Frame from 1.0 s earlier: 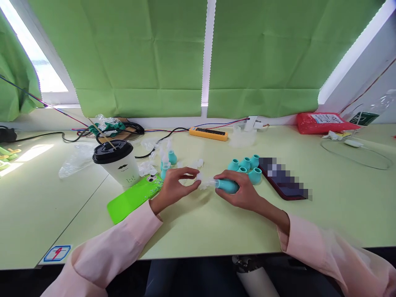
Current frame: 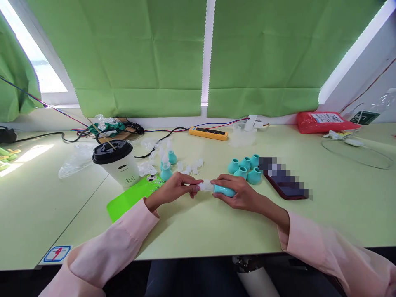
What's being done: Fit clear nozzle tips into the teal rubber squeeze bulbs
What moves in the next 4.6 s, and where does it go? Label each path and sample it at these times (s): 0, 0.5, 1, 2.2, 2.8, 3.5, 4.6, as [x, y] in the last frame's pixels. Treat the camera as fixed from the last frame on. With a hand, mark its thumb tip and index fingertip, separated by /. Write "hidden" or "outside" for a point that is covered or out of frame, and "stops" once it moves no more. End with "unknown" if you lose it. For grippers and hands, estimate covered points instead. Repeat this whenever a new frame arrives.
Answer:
teal rubber squeeze bulb: [224, 191] [226, 189] [222, 186] [216, 166] stops
teal rubber squeeze bulb: [241, 172] [241, 172] [241, 172] [241, 172] [241, 172] [233, 189] [230, 194]
clear pointed nozzle tip: [202, 186] [205, 187] [200, 175] [218, 154] stops
left hand: [202, 188]/[207, 188] [203, 191]/[209, 189] [208, 183]/[209, 174] [189, 174]/[195, 161] [194, 174]/[197, 171] [196, 176]/[196, 175] [202, 185]/[208, 180]
right hand: [216, 195]/[209, 186] [217, 197]/[210, 188] [211, 190]/[208, 180] [218, 165]/[225, 142] [242, 153]/[237, 151] [236, 188]/[232, 183] [217, 174]/[209, 179]

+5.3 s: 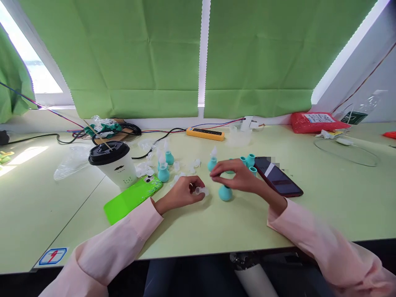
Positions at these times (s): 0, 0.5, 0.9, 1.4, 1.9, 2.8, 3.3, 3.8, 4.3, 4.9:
teal rubber squeeze bulb: [225, 193] [225, 193] [225, 193] [225, 193] [225, 193] [207, 184] [217, 180] [214, 188] [215, 187] [215, 184]
clear plastic nozzle collar: [200, 191] [204, 188] [203, 185] [199, 184] [199, 180] [200, 181] [198, 183] [199, 185] [200, 186] [202, 180]
left hand: [204, 195]/[205, 190] [205, 193]/[207, 185] [203, 189]/[205, 182] [203, 188]/[205, 181] [200, 182]/[203, 175] [202, 187]/[203, 177] [199, 186]/[200, 178] [201, 190]/[200, 182] [202, 192]/[201, 185] [196, 184]/[198, 170]
right hand: [214, 179]/[210, 179] [210, 187]/[204, 186] [211, 187]/[203, 179] [208, 195]/[200, 184] [219, 191]/[219, 174] [210, 196]/[211, 185] [221, 189]/[214, 176] [210, 192]/[208, 183] [208, 195]/[207, 190] [211, 187]/[208, 182]

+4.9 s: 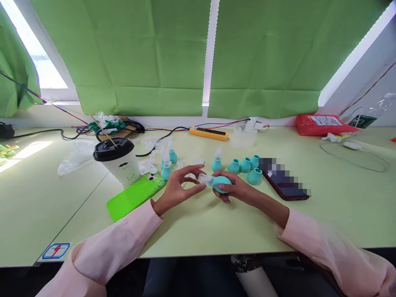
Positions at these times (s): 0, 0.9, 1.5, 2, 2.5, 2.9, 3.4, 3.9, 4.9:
clear plastic nozzle collar: [207, 180] [214, 180] [211, 183] [210, 187] [211, 188] [210, 187] [220, 173] [221, 170] [222, 170]
clear pointed nozzle tip: hidden hidden [202, 180] [203, 185] [204, 186] [201, 183] [217, 166] [224, 163] [224, 164]
left hand: [202, 183]/[204, 169] [197, 178]/[202, 174] [203, 183]/[202, 176] [204, 190]/[206, 182] [204, 192]/[207, 184] [205, 189]/[207, 181] [194, 173]/[196, 169] [192, 181]/[198, 168] [174, 179]/[177, 182]
right hand: [218, 187]/[214, 182] [217, 190]/[216, 181] [213, 190]/[210, 180] [215, 193]/[211, 184] [214, 196]/[210, 188] [211, 195]/[209, 192] [217, 178]/[217, 173] [218, 180]/[224, 157] [222, 182]/[234, 166]

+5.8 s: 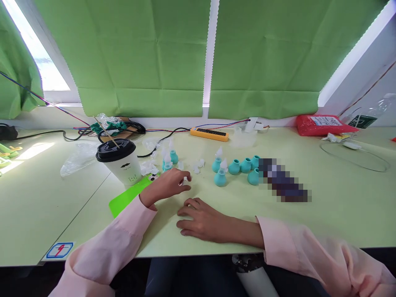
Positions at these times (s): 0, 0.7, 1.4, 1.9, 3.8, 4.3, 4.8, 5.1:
teal rubber squeeze bulb: [254, 177] [254, 177] [254, 177] [254, 177] [232, 205] [222, 197] [226, 189] [222, 196]
clear plastic nozzle collar: [185, 181] [201, 200] [201, 202] [202, 202] [204, 178] [200, 180] [209, 188] [207, 194]
left hand: [190, 187]/[190, 184] [208, 184]/[205, 192] [207, 185]/[206, 191] [209, 185]/[207, 190] [205, 181]/[204, 174] [205, 186]/[206, 176] [207, 188]/[211, 186] [208, 191]/[209, 193]
right hand: [182, 232]/[181, 227] [210, 194]/[208, 196] [209, 200]/[208, 202] [208, 196]/[206, 197] [239, 211]/[231, 200] [220, 203]/[217, 199] [215, 197]/[217, 187] [215, 200]/[214, 191]

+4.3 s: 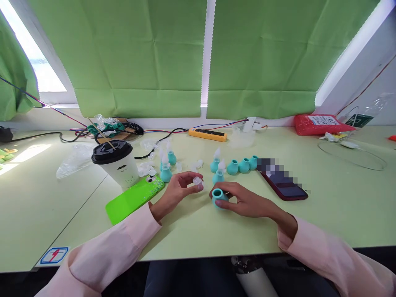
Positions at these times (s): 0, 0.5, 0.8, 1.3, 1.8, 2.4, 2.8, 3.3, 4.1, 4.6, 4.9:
teal rubber squeeze bulb: [220, 199] [223, 191] [220, 198] [217, 200] [219, 199] [219, 203] [218, 208] [223, 208] [229, 190] [224, 195] [226, 195]
clear plastic nozzle collar: [197, 181] [207, 189] [205, 195] [202, 197] [203, 198] [204, 195] [204, 206] [209, 202] [213, 183] [211, 187] [212, 187]
left hand: [203, 187]/[203, 177] [205, 190]/[208, 187] [206, 193]/[207, 195] [206, 200]/[207, 196] [207, 204]/[209, 198] [208, 202]/[212, 194] [194, 176]/[199, 170] [196, 174]/[196, 174] [204, 184]/[203, 179] [203, 182]/[202, 183] [204, 182]/[202, 185]
right hand: [217, 205]/[215, 201] [213, 199]/[215, 188] [213, 202]/[211, 193] [210, 206]/[209, 197] [210, 209]/[210, 198] [208, 193]/[207, 198] [207, 208]/[206, 205] [212, 202]/[211, 201] [216, 190]/[216, 185] [215, 194]/[213, 186] [215, 196]/[212, 186]

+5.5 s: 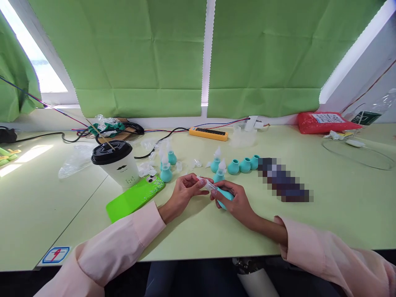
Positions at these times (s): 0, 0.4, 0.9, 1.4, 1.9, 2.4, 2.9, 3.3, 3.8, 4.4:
teal rubber squeeze bulb: [225, 197] [237, 194] [244, 176] stops
clear plastic nozzle collar: [212, 188] [229, 183] [248, 167] stops
clear pointed nozzle tip: [205, 182] [223, 176] [251, 161] stops
clear plastic nozzle collar: hidden hidden [198, 164] [198, 164] [198, 164] [211, 175] [216, 190] [216, 191] stops
left hand: [205, 182]/[203, 186] [192, 168]/[196, 162] [189, 182]/[191, 179] [196, 181]/[195, 177] [199, 168]/[199, 168] [211, 175]/[213, 174] [211, 185]/[215, 183] [212, 187]/[215, 187] [210, 192]/[214, 189] [211, 193]/[213, 191]
right hand: [212, 192]/[213, 191] [226, 190]/[223, 179] [245, 170]/[243, 163] [240, 164]/[246, 151] [236, 168]/[242, 162] [229, 187]/[232, 175] [216, 197]/[210, 184] [217, 196]/[210, 186] [218, 196]/[211, 192] [217, 195]/[211, 191]

